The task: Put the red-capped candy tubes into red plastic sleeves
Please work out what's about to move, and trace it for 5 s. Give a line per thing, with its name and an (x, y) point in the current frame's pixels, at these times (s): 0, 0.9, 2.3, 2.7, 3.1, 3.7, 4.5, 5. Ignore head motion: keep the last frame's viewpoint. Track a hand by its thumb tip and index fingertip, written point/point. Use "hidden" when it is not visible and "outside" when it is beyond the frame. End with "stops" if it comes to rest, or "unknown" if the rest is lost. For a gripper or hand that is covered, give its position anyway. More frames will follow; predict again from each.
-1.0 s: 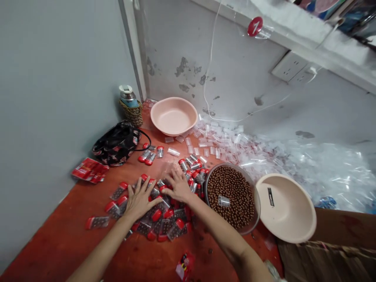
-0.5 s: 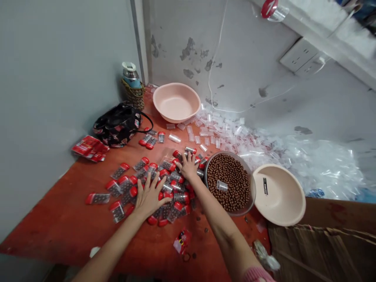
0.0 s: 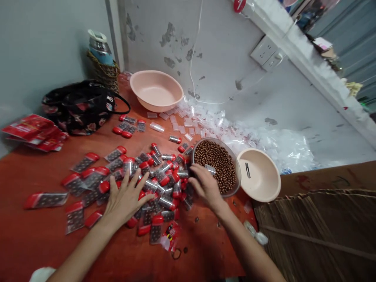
pile of red-capped candy tubes: (138, 186) (143, 196) stops
small stack of red plastic sleeves: (170, 237) (170, 237) (170, 237) (177, 240) (180, 246) (189, 281) outside outside
crumpled white tissue: (42, 275) (42, 275) outside outside stops
red plastic sleeve: hidden hidden hidden hidden hidden (182, 259) outside outside
left hand: (153, 194)/(148, 174) (165, 239)/(157, 233) outside (174, 250)/(177, 234) (173, 251)/(177, 238) (180, 267)/(182, 252) outside outside
right hand: (191, 180)/(190, 168) (199, 279)/(192, 274) (209, 266)/(207, 256) (209, 266)/(206, 259) (207, 261)/(204, 249) (189, 249)/(188, 234) (166, 243)/(170, 231) (153, 264)/(155, 240)

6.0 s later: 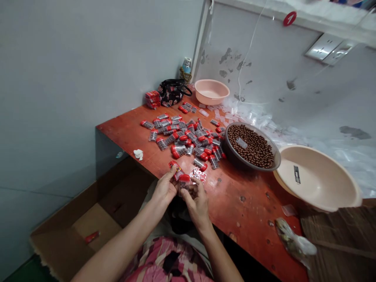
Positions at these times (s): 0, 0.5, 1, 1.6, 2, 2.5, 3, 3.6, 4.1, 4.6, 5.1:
red plastic sleeve: (176, 170) (184, 169) (184, 168) (183, 167) (183, 168) (181, 172) (178, 174) (178, 176) (176, 174) (177, 179) (132, 188)
red-capped candy tube: (186, 184) (187, 183) (188, 182) (187, 181) (186, 182) (183, 185) (180, 185) (180, 189) (180, 190) (179, 187) (132, 188)
left hand: (177, 167)/(177, 168) (185, 173)/(185, 170) (187, 174)/(188, 172) (185, 174)/(187, 176) (185, 177)/(188, 179) (183, 179)/(185, 184) (180, 182)/(183, 186) (179, 184)/(181, 188) (179, 180)/(180, 183) (180, 185)/(181, 189) (144, 189)/(149, 185)
right hand: (185, 190)/(190, 179) (187, 190)/(194, 177) (188, 188)/(196, 174) (187, 186)/(196, 171) (186, 187)/(195, 172) (185, 189)/(194, 174) (183, 190)/(191, 176) (182, 193)/(190, 180) (182, 194)/(184, 190) (180, 196)/(185, 192) (190, 196)/(193, 192)

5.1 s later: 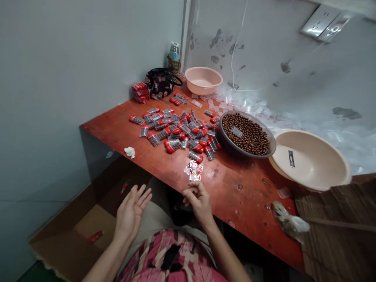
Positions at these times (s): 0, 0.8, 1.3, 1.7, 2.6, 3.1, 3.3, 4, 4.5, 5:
red plastic sleeve: hidden (199, 172) (179, 176) (167, 172) (181, 167) (185, 164) (187, 164) (188, 164) (188, 166) (187, 167)
red-capped candy tube: (196, 157) (196, 157) (194, 155) (200, 164) (198, 177) (196, 176) (196, 175) (196, 177) stops
left hand: (138, 188)/(143, 183) (196, 179)/(197, 167) (181, 174)/(180, 179) (165, 168)/(165, 167) (180, 166)/(180, 165) (185, 166)/(186, 166) (188, 167)/(189, 167) (194, 172)/(195, 173) (196, 175)/(196, 177) (194, 175)/(193, 176)
right hand: (186, 191)/(189, 186) (205, 172)/(207, 166) (192, 157)/(193, 154) (198, 163)/(201, 150) (200, 180)/(204, 179) (200, 179)/(203, 179) (200, 179)/(203, 179) (198, 181)/(201, 182) stops

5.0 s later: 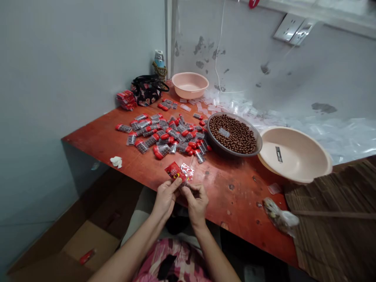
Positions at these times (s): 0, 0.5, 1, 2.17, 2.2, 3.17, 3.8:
red plastic sleeve: (175, 172) (174, 174) (173, 175) (118, 212) (118, 212) hidden hidden
red-capped candy tube: (182, 183) (179, 182) (176, 181) (118, 212) (118, 212) hidden hidden
red plastic sleeve: hidden hidden hidden hidden hidden (183, 181) (168, 170)
red-capped candy tube: hidden hidden hidden hidden hidden (199, 157) (185, 180)
left hand: (181, 180)/(181, 181) (182, 182)/(185, 181) (181, 183)/(181, 184) (142, 202)/(145, 197) (148, 200)/(150, 193) unknown
right hand: (186, 188)/(190, 189) (187, 188)/(190, 191) (187, 187)/(188, 185) (181, 191)/(184, 193) (184, 190)/(187, 193) (187, 175)/(189, 171) (193, 183)/(189, 184)

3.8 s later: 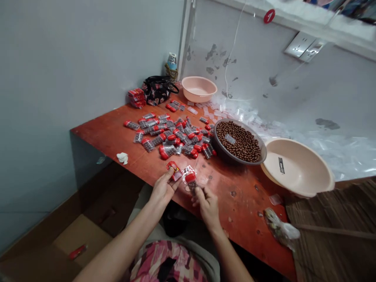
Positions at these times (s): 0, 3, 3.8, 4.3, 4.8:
red plastic sleeve: (175, 171) (267, 264) (197, 203) (161, 196) hidden
red-capped candy tube: (192, 183) outside (203, 220) (164, 203) hidden
left hand: (173, 170)/(173, 168) outside/(261, 277) (202, 220)/(205, 223) (167, 207)/(170, 211) (171, 192)/(173, 179)
right hand: (199, 186)/(194, 186) outside (205, 219)/(199, 222) (169, 205)/(173, 206) (185, 201)/(184, 206)

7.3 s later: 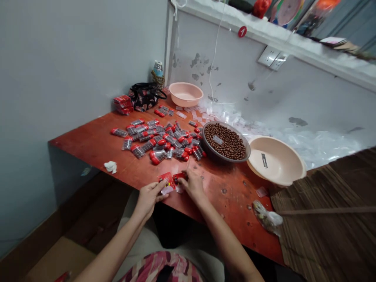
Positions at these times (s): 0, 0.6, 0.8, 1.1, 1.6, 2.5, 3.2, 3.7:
red plastic sleeve: (167, 183) (159, 180) (161, 179) (168, 177) (173, 175) (178, 180) (114, 198) hidden
red-capped candy tube: (197, 154) (195, 152) (182, 181) (176, 192) (180, 190) (180, 188) (114, 198) hidden
left hand: (168, 182)/(168, 185) (159, 179)/(159, 180) (159, 177)/(158, 176) (166, 176)/(166, 178) (178, 182)/(178, 184) (180, 190)/(181, 194) (132, 200)/(138, 196) (185, 186)/(188, 179)
right hand: (180, 179)/(181, 174) (196, 159)/(196, 159) (188, 182)/(186, 182) (179, 198)/(178, 198) (182, 197)/(181, 195) (182, 193)/(183, 192) (178, 194)/(178, 193) (195, 190)/(194, 192)

